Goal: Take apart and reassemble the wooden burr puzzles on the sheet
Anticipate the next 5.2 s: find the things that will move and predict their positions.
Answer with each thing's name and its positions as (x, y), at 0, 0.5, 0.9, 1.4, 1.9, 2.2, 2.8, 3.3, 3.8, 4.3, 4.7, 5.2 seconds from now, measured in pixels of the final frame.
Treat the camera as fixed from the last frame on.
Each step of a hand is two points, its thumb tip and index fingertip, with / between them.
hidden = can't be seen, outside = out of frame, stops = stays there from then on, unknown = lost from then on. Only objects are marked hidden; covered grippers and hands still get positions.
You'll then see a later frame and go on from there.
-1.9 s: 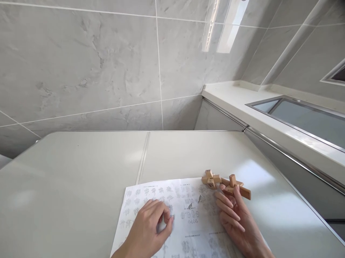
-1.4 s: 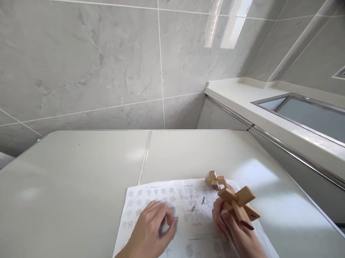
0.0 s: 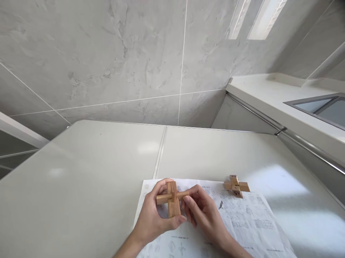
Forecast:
wooden puzzle slat with side notch: (174, 196) (174, 194) (175, 198) (178, 211) (175, 206) (178, 200) (174, 201) (168, 195) (160, 180) (167, 188) (164, 187) (160, 179)
wooden puzzle slat with C-shaped cutout: (173, 199) (173, 203) (173, 205) (175, 205) (173, 207) (177, 196) (178, 194) (180, 193) (190, 181) (190, 181) (185, 186) (177, 195)
wooden puzzle slat with oblong slot: (174, 196) (173, 198) (173, 202) (175, 209) (174, 209) (178, 200) (178, 200) (180, 199) (191, 184) (191, 184) (186, 188) (179, 198)
left hand: (186, 218)/(174, 184) (189, 223)/(175, 185) (188, 225)/(174, 185) (187, 232)/(174, 184) (183, 239)/(177, 187) (185, 225)/(171, 176) (179, 213)/(175, 179) (171, 198)/(168, 176) (165, 190)/(153, 168) (167, 198)/(165, 174) (171, 200)/(166, 173) (179, 218)/(173, 193)
right hand: (186, 195)/(184, 203) (184, 199)/(182, 206) (183, 201)/(182, 209) (178, 210)/(177, 218) (179, 214)/(182, 232) (184, 206)/(180, 217) (187, 205)/(177, 201) (188, 203)/(180, 204) (194, 193)/(191, 207) (193, 192)/(191, 206) (190, 196)/(188, 212) (184, 205)/(183, 220)

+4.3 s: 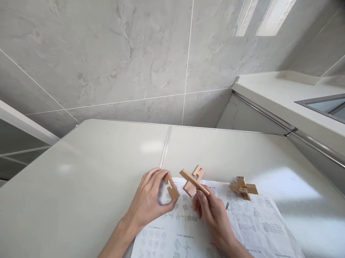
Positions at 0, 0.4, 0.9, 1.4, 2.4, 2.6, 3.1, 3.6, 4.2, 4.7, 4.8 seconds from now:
wooden puzzle slat with side notch: (171, 186) (168, 185) (165, 177) stops
wooden puzzle slat with C-shaped cutout: (194, 180) (189, 184) (181, 194) (179, 192) (179, 188) (178, 187) (178, 190) (171, 200) (151, 176) (151, 185) (150, 190)
wooden puzzle slat with oblong slot: (195, 183) (190, 186) (183, 196) (180, 199) (178, 202) (178, 204) (177, 208) (170, 222) (175, 209) (183, 191) (183, 191)
left hand: (171, 196)/(169, 172) (175, 198)/(170, 171) (183, 216)/(177, 191) (179, 211)/(176, 192) (180, 204)/(178, 188) (182, 209)/(177, 190) (163, 190)/(176, 192) (173, 190)/(183, 206) (152, 169)/(157, 181) (152, 178)/(151, 177) (152, 183)/(149, 176)
right hand: (197, 190)/(195, 205) (194, 195)/(192, 211) (187, 203)/(187, 218) (185, 206)/(187, 222) (184, 210)/(187, 225) (183, 211)/(188, 225) (184, 214)/(188, 225) (179, 227)/(179, 234) (184, 216)/(181, 227) (191, 198)/(185, 184) (191, 198)/(185, 185)

